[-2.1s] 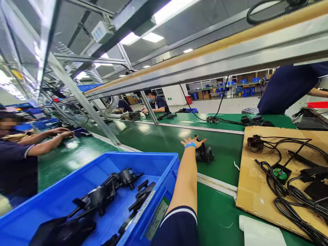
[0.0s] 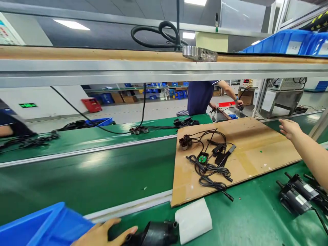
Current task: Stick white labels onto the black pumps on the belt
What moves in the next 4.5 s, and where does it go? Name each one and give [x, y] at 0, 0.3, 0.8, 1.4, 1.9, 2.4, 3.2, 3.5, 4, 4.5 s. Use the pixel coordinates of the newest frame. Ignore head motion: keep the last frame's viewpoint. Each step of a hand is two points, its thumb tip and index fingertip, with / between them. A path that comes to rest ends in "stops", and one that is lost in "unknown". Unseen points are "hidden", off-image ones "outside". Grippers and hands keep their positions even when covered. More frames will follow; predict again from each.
black plastic pump: [159, 234] [159, 234] [159, 234] [159, 234] [159, 234] [159, 234] [159, 234] [169, 240] outside outside
white roll of label backing paper: [194, 220] [194, 220] [208, 228] [210, 233] [208, 229] [207, 227] [207, 229] [203, 244] [226, 229] [226, 229]
small white printed label: hidden hidden hidden hidden hidden hidden hidden [188, 238] [202, 187] [202, 202]

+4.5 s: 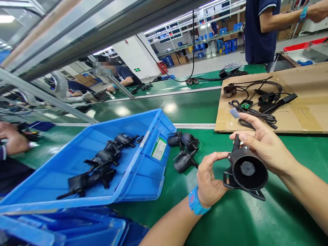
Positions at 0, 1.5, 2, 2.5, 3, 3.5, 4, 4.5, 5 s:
black plastic pump: [247, 168] [245, 189] [269, 201] [264, 196] [267, 198] [269, 199] [269, 199] [263, 195] [259, 190]
small white printed label: [234, 113] [281, 132] [294, 152] [305, 209] [267, 200] [267, 201] [266, 201] [268, 197] [274, 208]
left hand: [238, 182]/[213, 155] [253, 214]/[230, 169] outside/[256, 183] [270, 234]/[252, 175] [267, 223]/[262, 202] [266, 220]/[264, 205] [266, 221]/[267, 206] [256, 207]/[265, 200] [261, 205]/[272, 197]
right hand: [239, 135]/[238, 116] [270, 225]/[284, 145] [286, 223]/[297, 161] [312, 213]/[312, 211] [278, 200]/[281, 186] [274, 200]/[283, 189] [272, 199]/[283, 191] [279, 189]/[291, 182] [324, 208]/[323, 212]

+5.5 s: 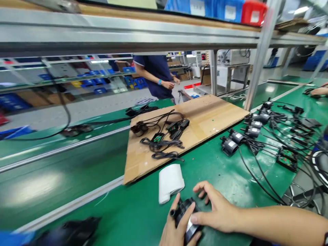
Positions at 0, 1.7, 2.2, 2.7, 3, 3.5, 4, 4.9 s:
black plastic pump: [187, 219] [140, 217] [140, 217] [140, 217] [140, 217] [140, 217] [140, 215] [127, 215]
black plastic pump: hidden [134, 241] [180, 212] [181, 211] [182, 214] [182, 210] outside outside
small white printed label: [191, 223] hidden [126, 224] stops
left hand: [192, 225]/[193, 201] outside/[118, 232] outside/[162, 206] outside/[165, 210] outside/[166, 230] [183, 239]/[166, 231] [142, 233]/[140, 220] [183, 195]/[171, 178]

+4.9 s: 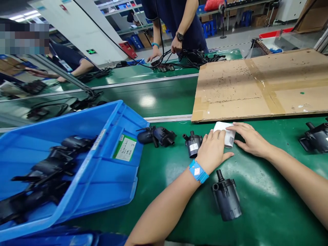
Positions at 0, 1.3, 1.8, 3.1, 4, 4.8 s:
black plastic pump: [227, 197] [227, 197] [227, 200] [229, 201] [198, 151] [194, 141]
small white printed label: hidden [232, 153] [235, 200] [226, 211] [197, 154] [192, 142]
left hand: [232, 155]/[226, 134] [230, 153]/[221, 124] [235, 243]/[212, 190] [234, 235]/[230, 215] [197, 162]/[210, 147] [230, 157]/[230, 139]
right hand: [237, 140]/[228, 131] [240, 153]/[238, 152] [243, 190]/[248, 177] [235, 205]/[245, 188] unknown

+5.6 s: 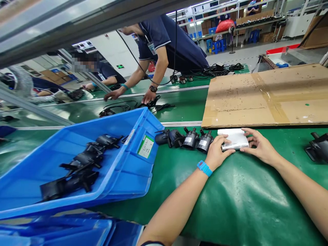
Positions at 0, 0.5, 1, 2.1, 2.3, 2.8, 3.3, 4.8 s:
left hand: [235, 152]/[231, 143] [236, 150]/[233, 146] [236, 147]/[232, 148] [233, 142]/[228, 148] [232, 140]/[228, 144] [234, 138]/[230, 139] [234, 135]/[230, 130] [189, 134]/[182, 123]
right hand: [241, 150]/[241, 132] [241, 148]/[240, 143] [240, 146]/[240, 147] [244, 141]/[241, 130] [242, 137]/[238, 134] [243, 136]/[241, 137] [249, 140]/[246, 128] unknown

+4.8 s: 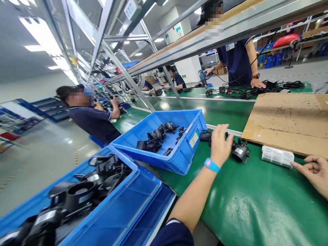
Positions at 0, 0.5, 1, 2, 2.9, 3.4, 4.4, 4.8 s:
black plastic pump: hidden [216, 141] [224, 154] [280, 197] [290, 202] [290, 195] [274, 176] [282, 190]
left hand: [232, 138]/[229, 127] [219, 138]/[221, 134] [228, 140]/[227, 142] [256, 224]/[264, 172] [280, 224]/[285, 178] [275, 228]/[278, 171] [260, 182]/[269, 163] [286, 202]/[283, 177]

